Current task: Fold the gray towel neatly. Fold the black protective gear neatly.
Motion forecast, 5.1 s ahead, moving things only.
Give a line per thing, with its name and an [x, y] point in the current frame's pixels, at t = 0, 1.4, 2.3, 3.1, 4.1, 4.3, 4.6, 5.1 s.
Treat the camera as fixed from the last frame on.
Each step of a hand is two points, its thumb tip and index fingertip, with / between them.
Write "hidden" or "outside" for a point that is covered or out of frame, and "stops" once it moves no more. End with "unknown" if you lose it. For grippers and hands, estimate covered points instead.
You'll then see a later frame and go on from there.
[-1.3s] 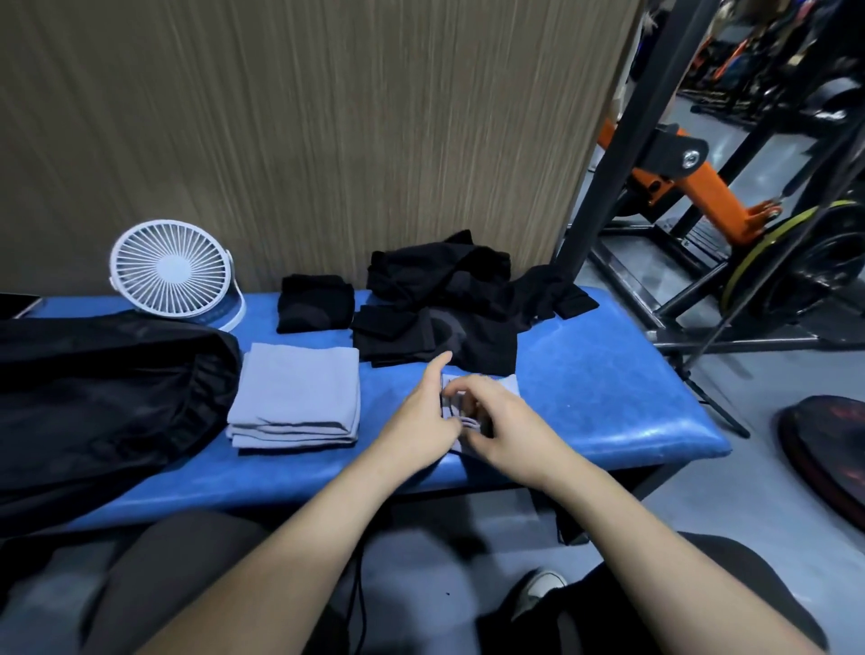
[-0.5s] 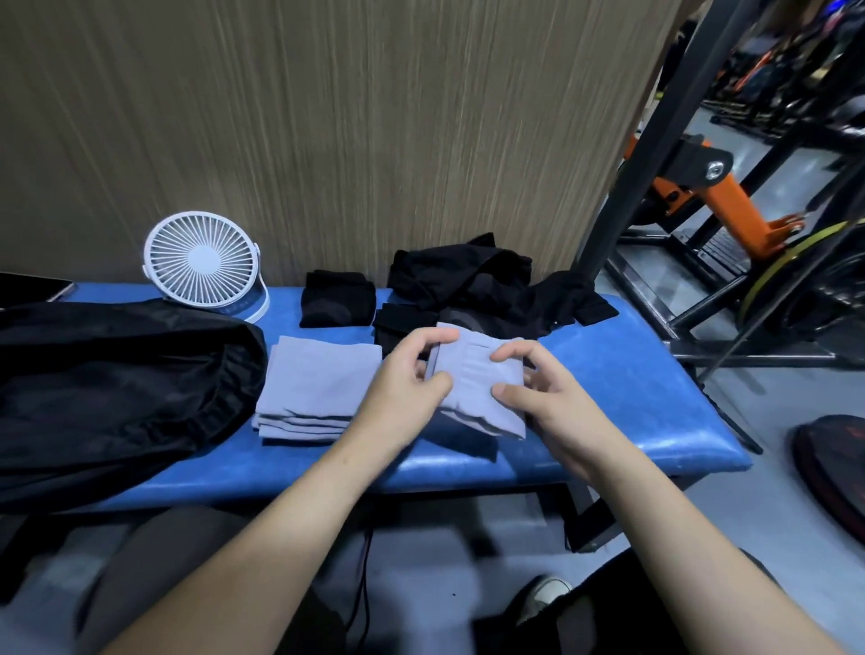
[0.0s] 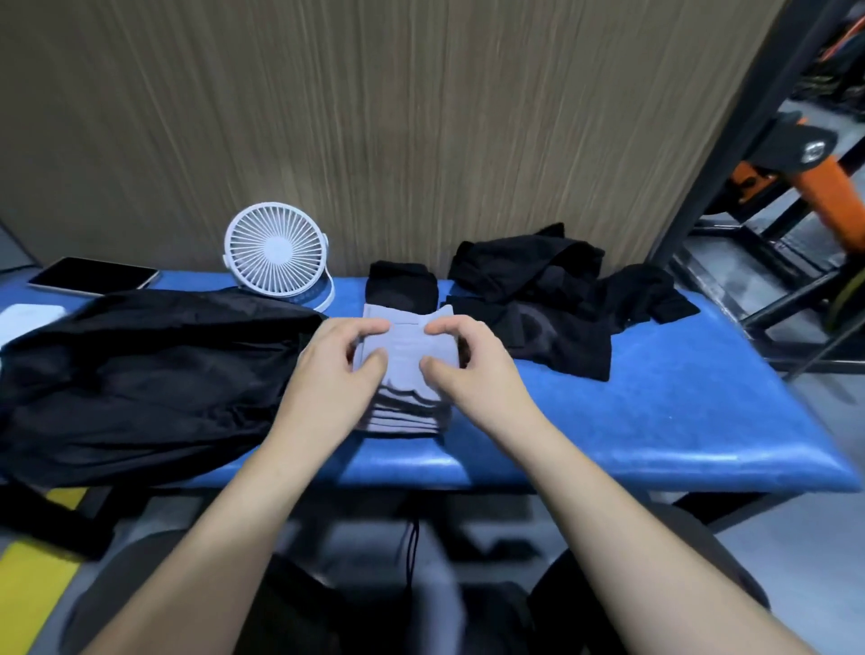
gray towel: [406, 354] [394, 364] [376, 365] stops
black knee sleeve: [547, 335] [547, 335] [586, 319] [638, 345] [687, 398] [695, 391] [668, 409] [625, 431]
left hand: [379, 354]/[389, 324] [383, 352]/[385, 334] [531, 351]/[524, 312] [514, 342]/[496, 305] [571, 388]/[568, 363] [569, 387]/[592, 358] [551, 397]/[565, 372] [524, 418]/[530, 394]
right hand: [428, 363]/[426, 331] [434, 373]/[434, 350] [581, 353]/[590, 326] [686, 389]/[661, 364] [738, 419]/[725, 397] [755, 400]/[739, 372] [734, 407]/[719, 382] [656, 377]/[649, 372]

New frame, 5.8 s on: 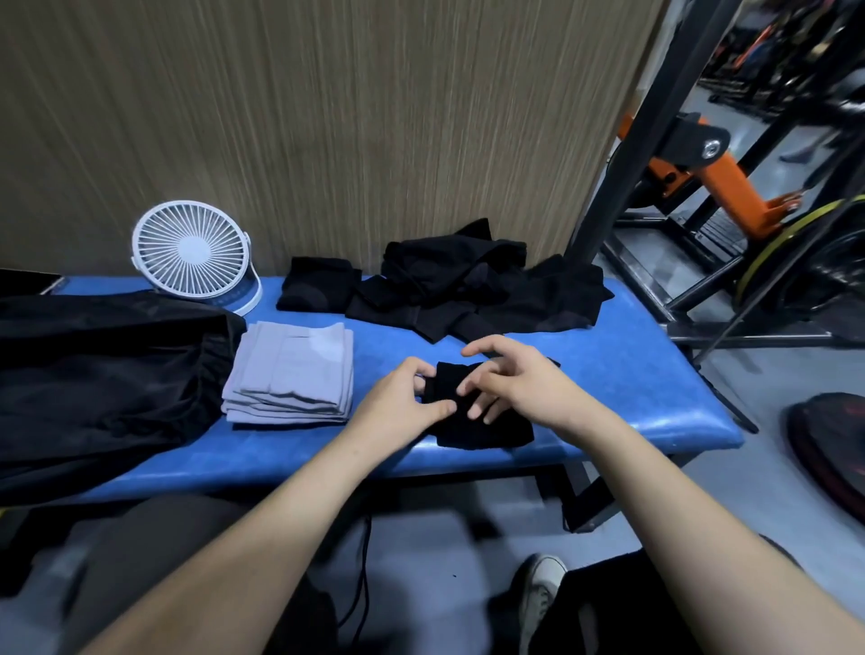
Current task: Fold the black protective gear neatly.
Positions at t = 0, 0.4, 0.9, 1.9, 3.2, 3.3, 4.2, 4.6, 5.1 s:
black knee sleeve: [480, 409] [477, 400] [464, 399] [428, 386] [390, 379] stops
black knee sleeve: [541, 300] [541, 300] [541, 300] [541, 300] [581, 295] [590, 299] [583, 387] [577, 407] [576, 408]
left hand: [455, 398]/[437, 374] [431, 387]/[431, 388] [431, 378]/[433, 345] [400, 379]/[410, 359] [527, 289]/[525, 287] [526, 301]/[531, 294] [511, 350]/[505, 327] [526, 403]/[521, 375] [498, 383]/[516, 368]
right hand: [479, 376]/[468, 358] [506, 405]/[501, 367] [492, 400]/[494, 363] [457, 377]/[457, 357] [627, 301]/[644, 297] [636, 307]/[660, 303] [684, 378]/[706, 401] [632, 390]/[659, 374] [671, 368]/[648, 365]

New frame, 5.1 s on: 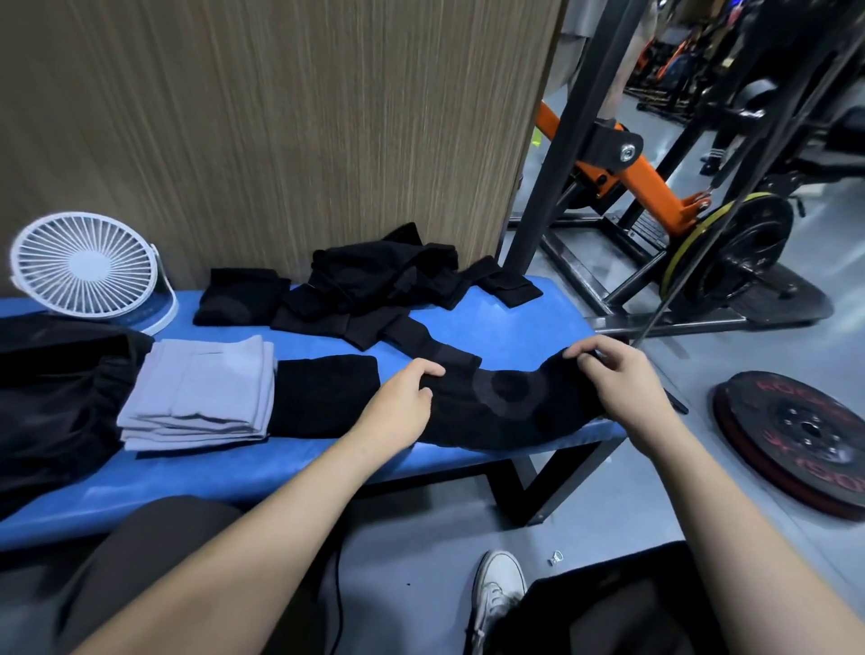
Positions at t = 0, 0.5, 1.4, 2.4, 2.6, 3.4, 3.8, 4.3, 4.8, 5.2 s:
black knee sleeve: [506, 405] [459, 414] [405, 374] [298, 385] [304, 387] [335, 382] stops
black knee sleeve: [241, 297] [241, 297] [241, 297] [241, 297] [241, 297] [250, 295] [260, 290] [286, 285] [360, 320] [401, 338]
left hand: [425, 386]/[443, 370] [431, 370]/[442, 373] [370, 362]/[391, 321] [294, 385]/[299, 371] [301, 381]/[303, 363] [217, 306]/[226, 289] [235, 285]/[237, 278] [269, 252]/[251, 254] [348, 308]/[351, 299] [388, 340]/[390, 314]
right hand: [586, 359]/[565, 358] [432, 396]/[426, 355] [447, 354]/[452, 329] [357, 385]/[351, 359] [356, 412]/[352, 383] [334, 335]/[340, 331] [338, 328]/[342, 321] [300, 322]/[324, 278] [353, 322]/[356, 279] [410, 342]/[409, 312]

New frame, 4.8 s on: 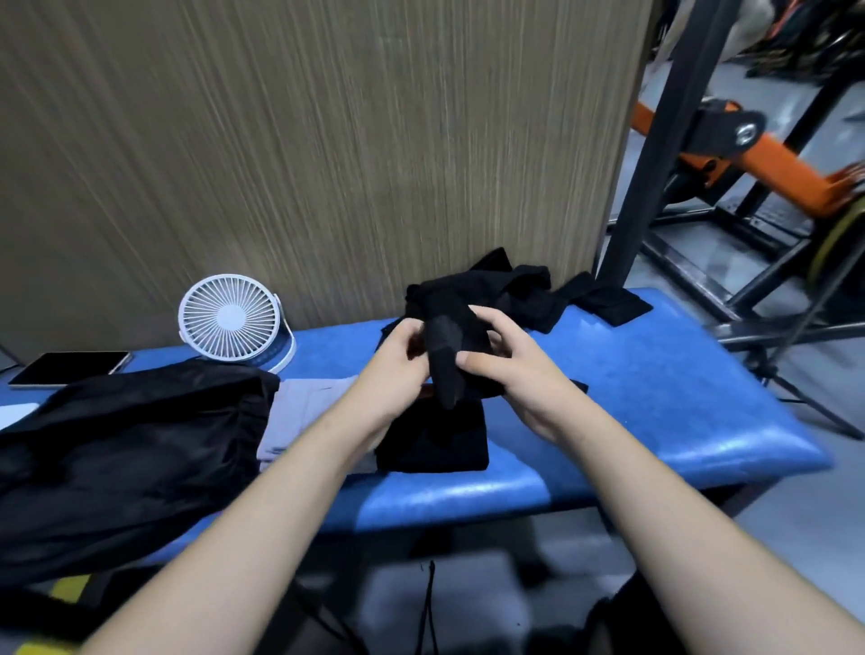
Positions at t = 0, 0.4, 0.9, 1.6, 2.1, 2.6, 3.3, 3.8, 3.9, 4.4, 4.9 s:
black knee sleeve: [457, 354] [500, 369] [563, 360] [544, 357] [554, 377] [564, 404] [602, 429] [573, 428] [574, 426] [565, 430] [567, 396]
left hand: [447, 344]/[448, 335] [487, 374]/[487, 346] [461, 376]/[485, 350] [454, 350]/[455, 364] [454, 377]/[481, 363] [485, 387]/[480, 353] [532, 417]/[550, 410] [554, 413]/[533, 399] [542, 420]/[530, 401] [515, 415]/[518, 410] [512, 394]/[541, 397]
right hand: [453, 359]/[453, 315] [511, 375]/[508, 345] [644, 355]/[649, 312] [661, 383]/[627, 337] [648, 364]/[639, 310] [665, 359]/[634, 334] [662, 383]/[647, 376] [579, 405]/[559, 375] [606, 393]/[586, 375] [595, 414]/[607, 412] [602, 366]/[588, 359]

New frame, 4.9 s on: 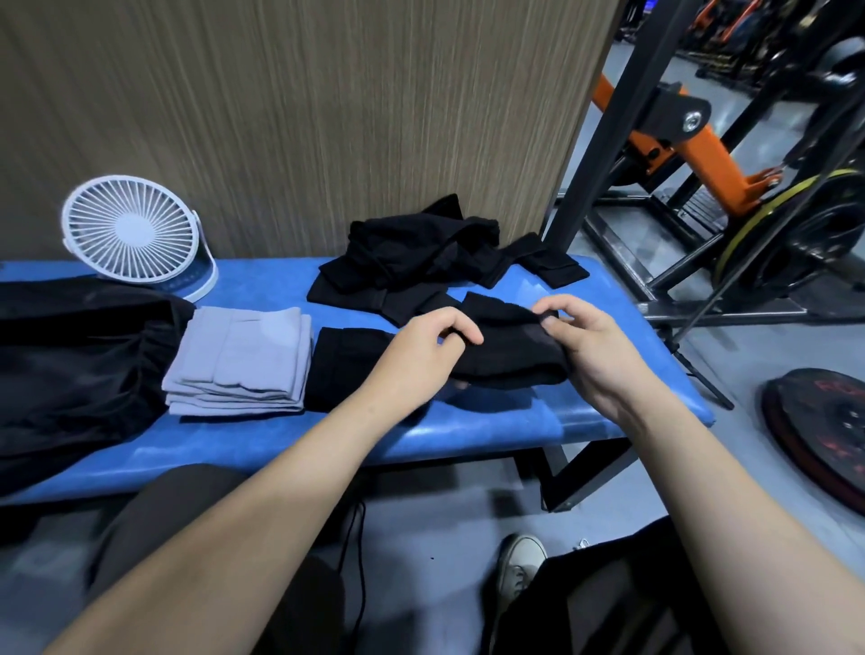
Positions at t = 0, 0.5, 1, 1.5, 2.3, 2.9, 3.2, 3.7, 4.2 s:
black knee sleeve: [506, 344] [361, 345] [355, 360] [362, 364] stops
black knee sleeve: [416, 240] [416, 240] [416, 240] [416, 240] [416, 240] [416, 240] [416, 240] [443, 238] [451, 236]
left hand: [452, 340]/[480, 344] [317, 327]/[349, 322] [345, 352]/[351, 333] [340, 351]/[359, 325] [333, 356]/[340, 325] [386, 294]/[381, 282] [415, 280]/[393, 241] [406, 221]/[408, 218] [397, 177]/[406, 150]
right hand: [540, 320]/[529, 311] [418, 357]/[397, 330] [406, 369]/[403, 344] [403, 371]/[405, 340] [377, 394]/[381, 344] [417, 336]/[420, 315] [448, 285]/[452, 274] [459, 276]/[477, 218] [518, 279]/[522, 277]

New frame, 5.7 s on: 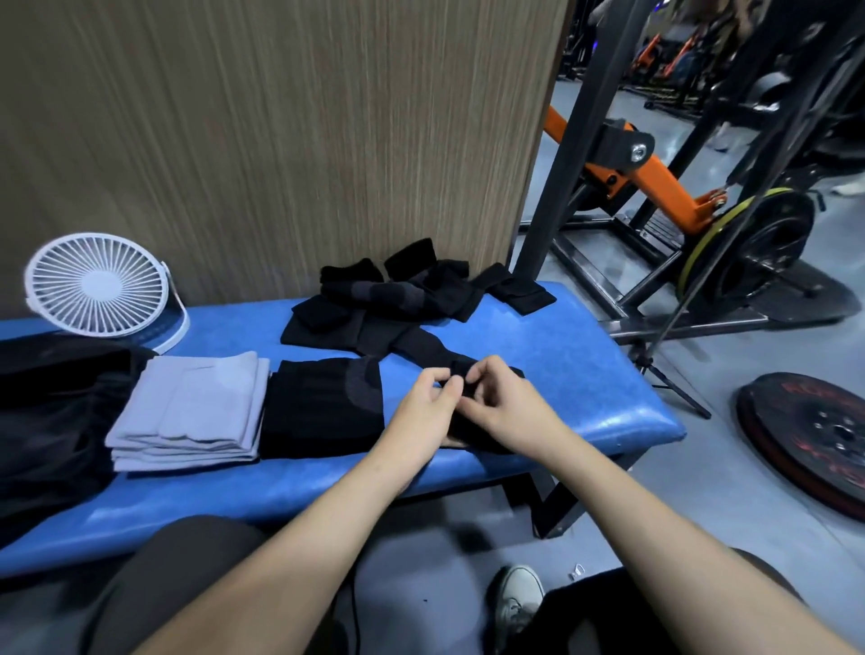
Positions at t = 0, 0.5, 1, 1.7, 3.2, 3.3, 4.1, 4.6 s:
black knee sleeve: [469, 412] [487, 383] [383, 361] [329, 396] [323, 392] stops
black knee sleeve: [385, 293] [385, 293] [385, 293] [385, 293] [450, 264] [454, 268] [537, 383] [484, 351]
left hand: [463, 380]/[460, 373] [450, 388]/[444, 349] [337, 360]/[350, 356] [297, 382]/[319, 343] [409, 272]/[399, 246] [414, 268]/[389, 249] [417, 377]/[473, 342] [423, 348]/[429, 350]
right hand: [456, 398]/[471, 387] [506, 373]/[515, 339] [414, 355]/[397, 331] [357, 377]/[356, 342] [487, 260]/[491, 262] [507, 269]/[509, 271] [618, 360]/[635, 349] [604, 382]/[594, 347]

